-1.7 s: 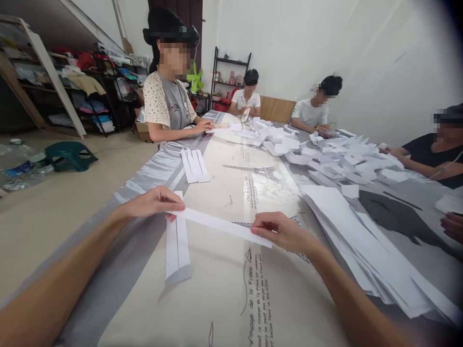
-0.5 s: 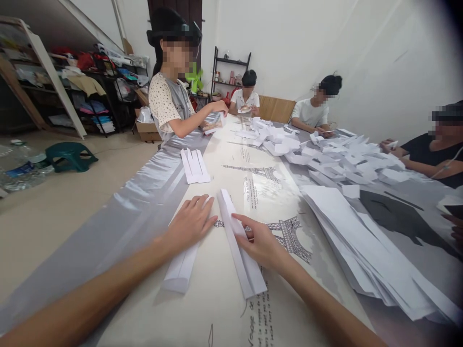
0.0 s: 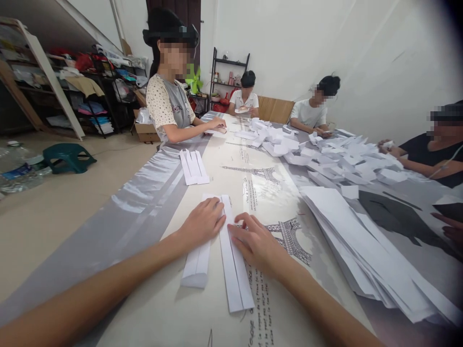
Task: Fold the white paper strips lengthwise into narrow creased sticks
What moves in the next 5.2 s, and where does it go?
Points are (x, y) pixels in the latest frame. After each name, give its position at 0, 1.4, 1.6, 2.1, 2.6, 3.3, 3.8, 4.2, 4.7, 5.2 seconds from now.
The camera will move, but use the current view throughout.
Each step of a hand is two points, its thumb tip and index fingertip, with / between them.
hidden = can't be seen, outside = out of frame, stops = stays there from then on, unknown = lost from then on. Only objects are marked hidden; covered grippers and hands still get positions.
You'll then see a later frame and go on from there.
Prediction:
folded white paper strip: (233, 251) (229, 251) (230, 251) (230, 251) (230, 251) (228, 249) (227, 248) (226, 248) (226, 241) (226, 240)
left hand: (224, 215)/(222, 216) (220, 218)/(223, 208) (221, 218)/(223, 208) (222, 217)/(229, 207) (222, 217)/(228, 206) (224, 219)/(223, 204) (225, 229)/(223, 204) stops
right hand: (236, 236)/(230, 238) (225, 218)/(219, 204) (226, 218)/(219, 205) (233, 209)/(226, 200) (239, 232)/(236, 240) (231, 309)/(225, 291) (232, 308)/(219, 291) (231, 297)/(230, 306) (225, 284)/(222, 293) (224, 281)/(229, 272)

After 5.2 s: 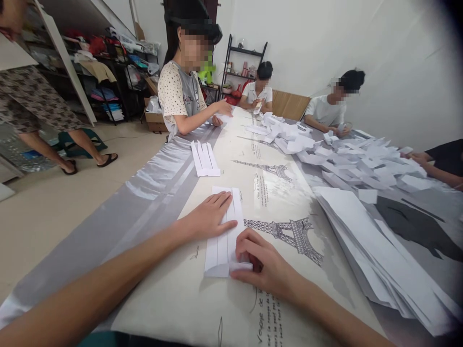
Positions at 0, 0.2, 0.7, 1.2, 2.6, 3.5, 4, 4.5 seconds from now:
folded white paper strip: (237, 233) (238, 234) (238, 234) (237, 234) (247, 216) (181, 166) (202, 160) (206, 159)
small bunch of white paper sheets: hidden hidden hidden hidden outside outside outside (449, 282)
left hand: (236, 223)/(236, 197) (237, 223)/(236, 197) (236, 223)/(236, 197) (237, 223)/(241, 199) (244, 236)/(245, 242) (176, 171)/(183, 173) (204, 174)/(208, 170) (206, 179)/(213, 169)
right hand: (235, 272)/(240, 264) (237, 270)/(242, 276) (252, 282)/(241, 281) (245, 277)/(244, 281) (264, 248)/(269, 261) (280, 238)/(268, 229) outside (460, 319)/(449, 308)

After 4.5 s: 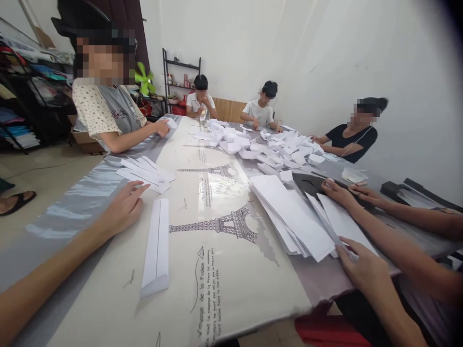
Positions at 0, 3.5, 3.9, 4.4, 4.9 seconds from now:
small bunch of white paper sheets: (331, 225) hidden (288, 210) (274, 211) (277, 212)
left hand: (143, 199)/(151, 187) (168, 220)/(170, 230) (169, 223)/(169, 235) (170, 225)/(171, 236) (170, 227)/(172, 237)

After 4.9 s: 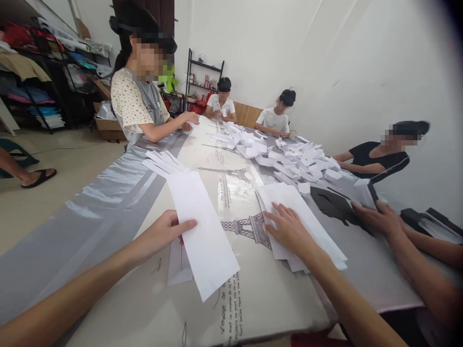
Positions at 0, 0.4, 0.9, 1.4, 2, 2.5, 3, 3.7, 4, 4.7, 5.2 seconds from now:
white paper sheet: (201, 231) (206, 235) (226, 231) (215, 240) (200, 230) (199, 228) (190, 219) (188, 207) (190, 214) (185, 209) (187, 221)
left hand: (199, 221)/(197, 231) (205, 223)/(195, 240) (187, 226)/(189, 211) (194, 210)/(197, 190) (183, 191)/(181, 180) (200, 218)/(201, 216) (203, 225)/(204, 224) (188, 199)/(192, 205) (192, 205)/(196, 212) (182, 193)/(184, 193) (184, 195)/(188, 199)
right hand: (268, 224)/(262, 214) (225, 211)/(224, 202) (227, 217)/(229, 200) (215, 220)/(215, 203) (198, 241)/(204, 211) (204, 237)/(207, 209) (203, 241)/(201, 215) (205, 263)/(204, 213) (224, 230)/(204, 214) (224, 235)/(204, 221) (203, 235)/(202, 243)

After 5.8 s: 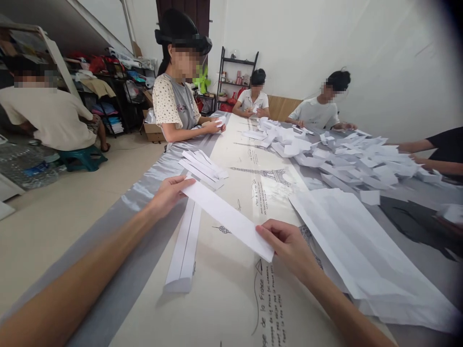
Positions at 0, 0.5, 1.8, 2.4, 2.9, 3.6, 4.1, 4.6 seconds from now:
white paper sheet: (227, 217) (227, 212) (247, 256) (259, 260) (254, 247) (241, 236) (228, 212) (232, 205)
left hand: (197, 181)/(193, 188) (192, 189)/(189, 195) (241, 219)/(233, 237) (251, 242)/(255, 241) (238, 216)/(247, 236) (218, 191)/(216, 211) (193, 180)/(193, 188) (196, 182)/(195, 190)
right hand: (259, 226)/(264, 244) (272, 216)/(272, 230) (256, 223)/(249, 215) (255, 223)/(245, 216) (243, 237)/(240, 243) (244, 244)/(241, 262) (268, 237)/(252, 210) (266, 222)/(265, 232)

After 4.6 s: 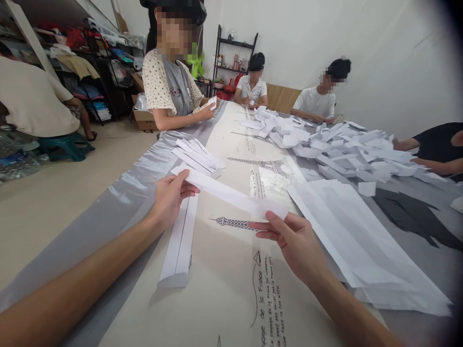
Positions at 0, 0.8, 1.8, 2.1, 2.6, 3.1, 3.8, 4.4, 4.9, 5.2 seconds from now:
white paper sheet: (230, 196) (220, 195) (225, 205) (216, 238) (255, 257) (261, 269) (253, 254) (246, 240) stops
left hand: (191, 171)/(190, 180) (191, 168)/(192, 179) (203, 208)/(212, 211) (209, 222)/(213, 232) (253, 249)/(242, 233) (258, 245)/(233, 241) (232, 199)/(223, 213) (228, 198)/(220, 209) (224, 191)/(220, 210) (227, 197)/(219, 215)
right hand: (267, 213)/(265, 224) (262, 220)/(252, 215) (273, 216)/(277, 216) (273, 221)/(282, 224) (261, 211)/(247, 214) (251, 214)/(242, 237) (241, 226)/(240, 246) (241, 230)/(240, 246) (241, 232)/(242, 246) (238, 236)/(242, 249)

